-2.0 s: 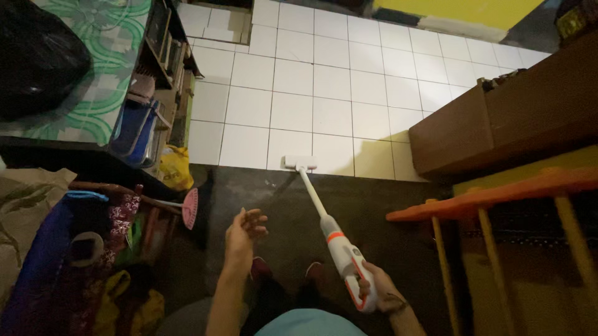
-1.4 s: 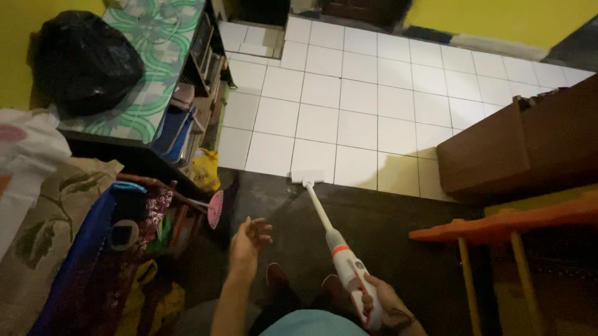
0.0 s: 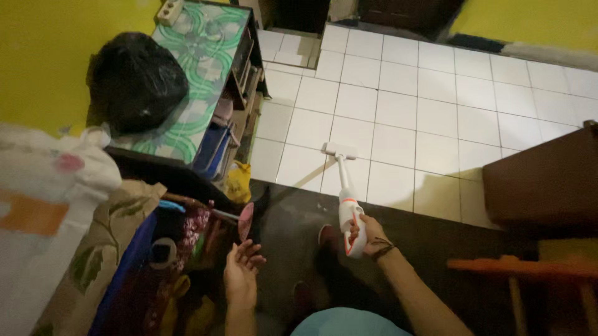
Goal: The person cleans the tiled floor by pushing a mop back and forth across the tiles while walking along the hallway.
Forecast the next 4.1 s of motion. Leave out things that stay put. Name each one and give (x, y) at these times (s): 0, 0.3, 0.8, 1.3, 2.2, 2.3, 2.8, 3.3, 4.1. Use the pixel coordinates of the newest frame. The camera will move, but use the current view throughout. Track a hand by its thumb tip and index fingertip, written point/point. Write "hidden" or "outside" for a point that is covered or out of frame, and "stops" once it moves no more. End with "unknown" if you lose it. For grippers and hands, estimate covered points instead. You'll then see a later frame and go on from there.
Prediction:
white and orange stick vacuum mop: (348, 195) (350, 171) (357, 146) (373, 193) (378, 181) (377, 172) (379, 140) (378, 118) (373, 97)
left hand: (232, 246)/(250, 243) (238, 210)/(255, 208) (266, 175)/(281, 175) (261, 172)/(278, 176) (262, 177)/(279, 181) (268, 175)/(283, 177) (285, 160)/(299, 161) (298, 123)/(310, 126) (288, 92)/(299, 96)
right hand: (362, 214)/(353, 222) (360, 191)/(352, 198) (368, 162)/(361, 170) (397, 221)/(390, 228) (398, 205)/(390, 212) (396, 192)/(389, 200) (389, 157)/(383, 163) (389, 133)/(384, 139) (386, 112)/(379, 118)

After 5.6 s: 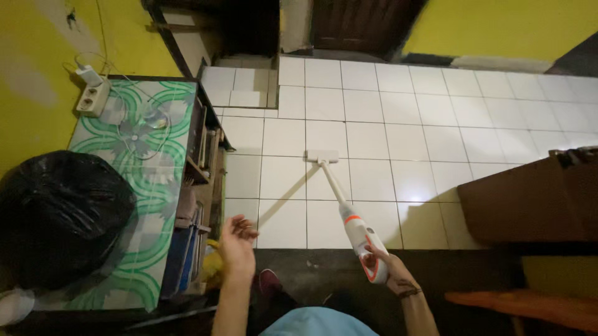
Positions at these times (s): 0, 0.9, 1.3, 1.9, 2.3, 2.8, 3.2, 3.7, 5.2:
white and orange stick vacuum mop: (349, 212) (338, 135) (330, 103) (327, 144) (339, 197) (349, 214) (378, 271) (369, 263) (348, 175)
left hand: (228, 219)/(241, 218) (230, 143)/(243, 144) (229, 146)/(240, 145) (219, 174)/(232, 175) (206, 218)/(220, 216) (207, 253)/(222, 252) (263, 290)/(278, 290) (286, 296)/(302, 295) (226, 235)/(241, 231)
right hand: (374, 248)/(366, 249) (357, 162)/(353, 163) (341, 118)/(343, 130) (340, 168)/(343, 178) (365, 230)/(364, 239) (364, 241)/(365, 252) (419, 324)/outside (382, 313)/(383, 326) (358, 205)/(359, 216)

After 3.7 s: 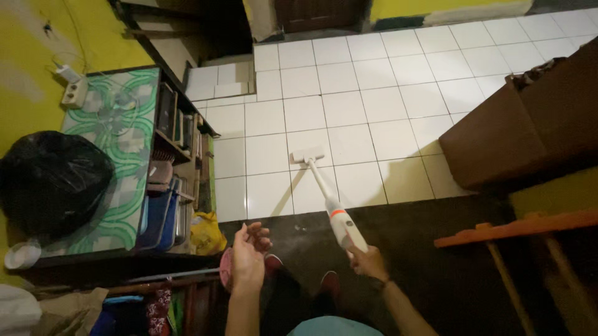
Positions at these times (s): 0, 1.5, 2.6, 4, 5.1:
white and orange stick vacuum mop: (334, 206) (308, 134) (307, 47) (308, 15) (309, 42)
left hand: (243, 228)/(258, 227) (193, 190)/(206, 185) (237, 45)/(248, 47) outside (224, 33)/(234, 34)
right hand: (349, 249)/(352, 260) (320, 159)/(323, 169) (317, 67)/(320, 75) (320, 31)/(324, 39) (321, 55)/(324, 64)

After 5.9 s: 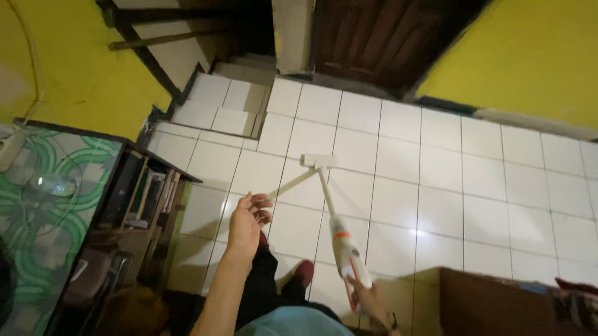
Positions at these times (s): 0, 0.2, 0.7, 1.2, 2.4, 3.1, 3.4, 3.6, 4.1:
white and orange stick vacuum mop: (338, 229) (330, 204) (304, 205) (291, 184) (322, 167) (334, 203) (340, 161) (339, 141) (344, 92)
left hand: (248, 194)/(264, 198) (245, 193)/(260, 196) (203, 198)/(217, 199) (171, 189)/(186, 189) (157, 200)/(172, 199) (204, 181)/(218, 185) (213, 167)/(228, 170) (229, 157)/(245, 160) (226, 163)/(239, 167)
right hand: (347, 275)/(350, 288) (340, 246)/(344, 264) (317, 240)/(320, 253) (303, 215)/(305, 226) (339, 195)/(341, 203) (346, 254)/(345, 262) (347, 204)/(346, 215) (344, 176)/(344, 189) (345, 118)/(344, 131)

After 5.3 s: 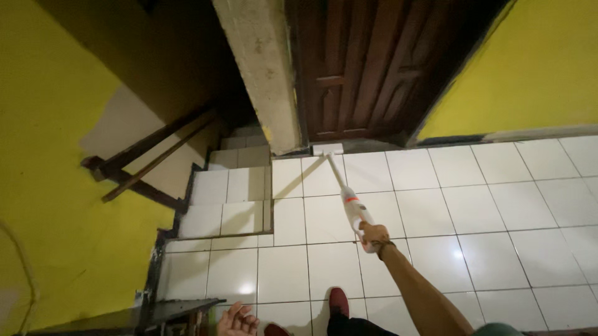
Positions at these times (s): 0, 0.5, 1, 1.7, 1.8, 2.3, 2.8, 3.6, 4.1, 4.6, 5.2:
white and orange stick vacuum mop: (349, 195) (337, 199) (340, 240) (340, 274) (342, 276) (355, 294) (353, 316) outside outside outside outside
left hand: (223, 306)/(240, 296) (217, 316)/(234, 309) outside outside outside outside outside outside outside outside outside
right hand: (358, 241)/(358, 231) (340, 238)/(346, 236) (351, 272)/(356, 278) (359, 303)/(363, 309) (358, 303)/(363, 309) outside outside outside outside outside outside

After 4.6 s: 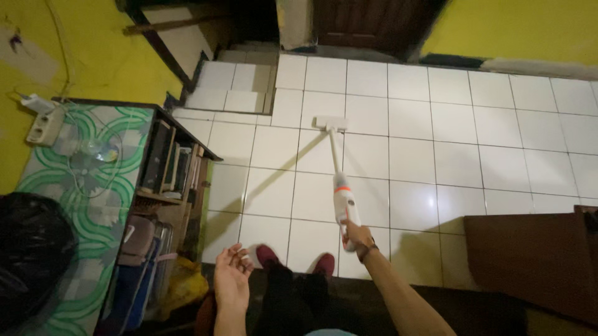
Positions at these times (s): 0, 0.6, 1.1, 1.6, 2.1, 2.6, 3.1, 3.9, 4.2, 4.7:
white and orange stick vacuum mop: (341, 184) (325, 212) (329, 225) (330, 257) (343, 274) (326, 291) (325, 324) outside outside outside
left hand: (225, 251)/(240, 248) (210, 259)/(225, 256) (169, 304)/(187, 299) (214, 328)/(232, 325) outside outside outside outside outside outside
right hand: (345, 223)/(347, 233) (335, 249)/(338, 260) (339, 262)/(343, 274) (338, 298)/(342, 308) (344, 326)/outside outside outside outside outside outside

